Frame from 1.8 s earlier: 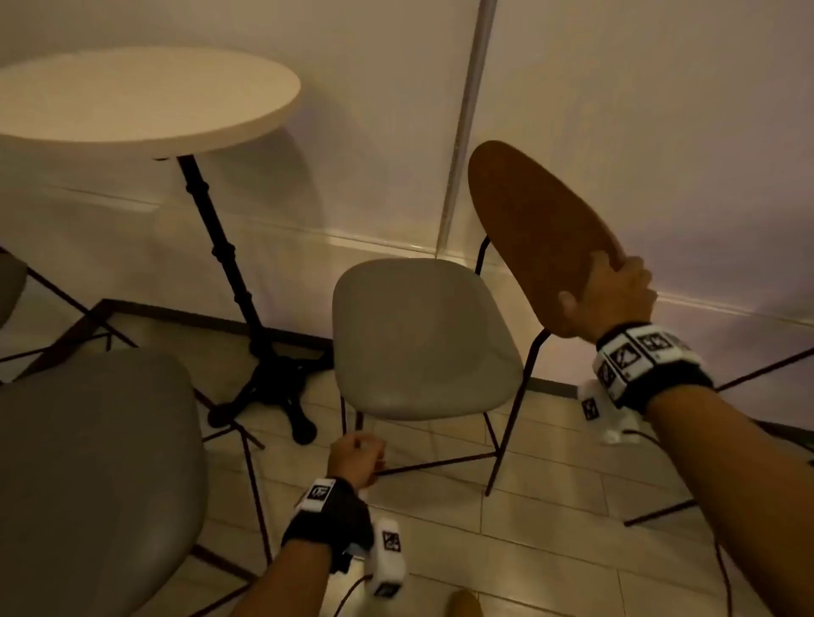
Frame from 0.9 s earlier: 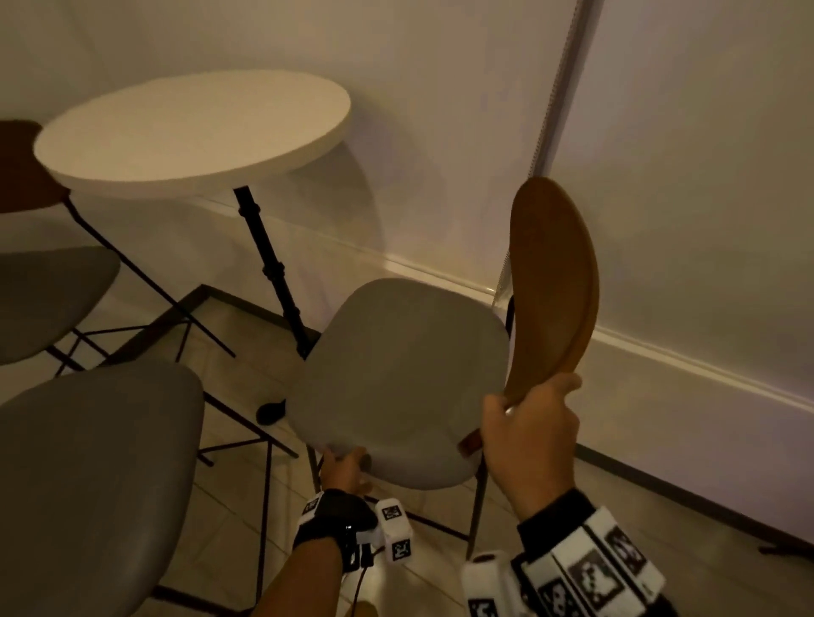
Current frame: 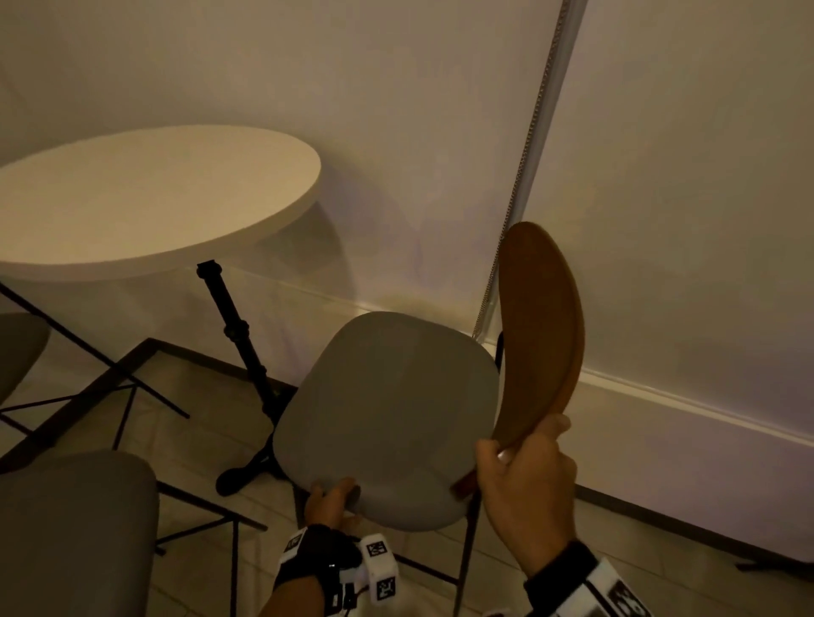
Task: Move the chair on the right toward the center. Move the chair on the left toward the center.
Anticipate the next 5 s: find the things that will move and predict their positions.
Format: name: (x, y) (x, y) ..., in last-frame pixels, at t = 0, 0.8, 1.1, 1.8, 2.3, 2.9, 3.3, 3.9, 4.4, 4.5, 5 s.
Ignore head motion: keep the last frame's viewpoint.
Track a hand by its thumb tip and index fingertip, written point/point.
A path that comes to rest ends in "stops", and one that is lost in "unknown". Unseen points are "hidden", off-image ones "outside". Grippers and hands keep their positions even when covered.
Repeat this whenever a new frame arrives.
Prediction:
gray chair with wooden backrest: (394, 417) (417, 402) stops
gray chair with wooden backrest: (61, 545) (61, 545) (61, 545) (49, 613) (72, 540) (52, 536) (84, 499) (131, 489) (118, 457) (113, 458) (76, 477)
left hand: (354, 484)/(331, 479) outside outside outside outside outside outside outside outside outside outside
right hand: (488, 435)/(538, 411) outside/(440, 590) outside outside outside outside (66, 612)/outside (137, 578)/(145, 594) outside/(89, 578) outside/(82, 568) outside

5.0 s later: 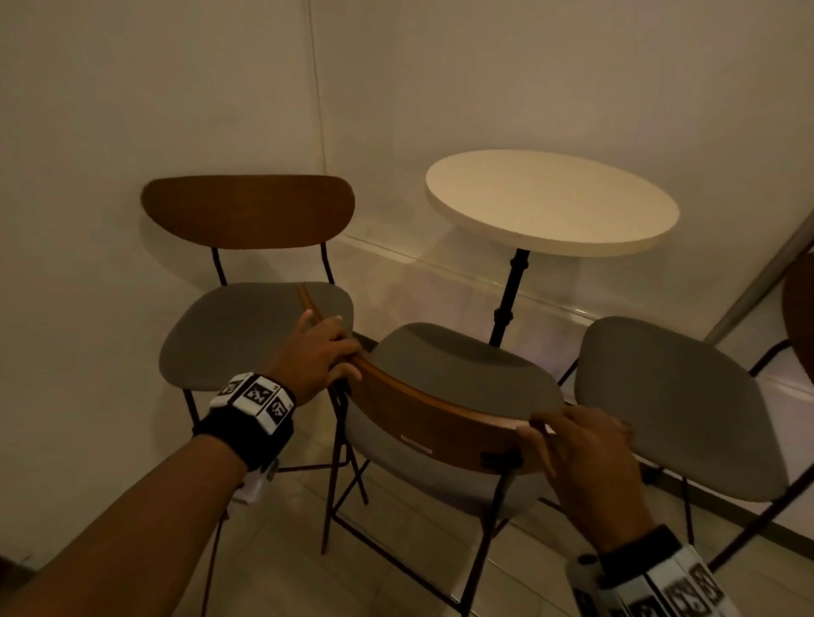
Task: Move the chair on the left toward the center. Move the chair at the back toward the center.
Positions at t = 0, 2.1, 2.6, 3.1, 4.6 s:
gray chair with wooden backrest: (452, 407) (400, 321) stops
gray chair with wooden backrest: (248, 331) (305, 291) (295, 299) (311, 256) (344, 259)
right hand: (516, 424)/(522, 435) (318, 312)/(341, 327) (320, 314)/(341, 326) (325, 300)/(335, 330) (357, 312)/(349, 326)

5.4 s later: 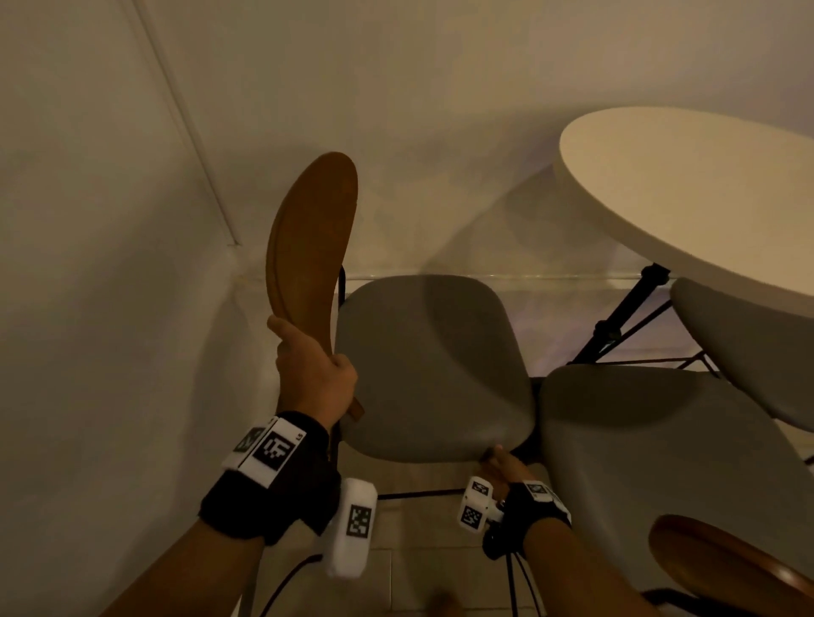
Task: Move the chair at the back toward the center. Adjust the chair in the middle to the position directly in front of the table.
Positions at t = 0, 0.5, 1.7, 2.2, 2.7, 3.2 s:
gray chair with wooden backrest: (674, 471) (674, 471) (763, 532) (756, 492) (743, 484) (765, 492)
gray chair with wooden backrest: (430, 366) (426, 362) (524, 412) stops
left hand: (331, 353)/(261, 314) (325, 347)/(257, 309) outside outside outside outside
right hand: (492, 450)/(491, 457) (497, 472)/(492, 482) outside outside outside outside

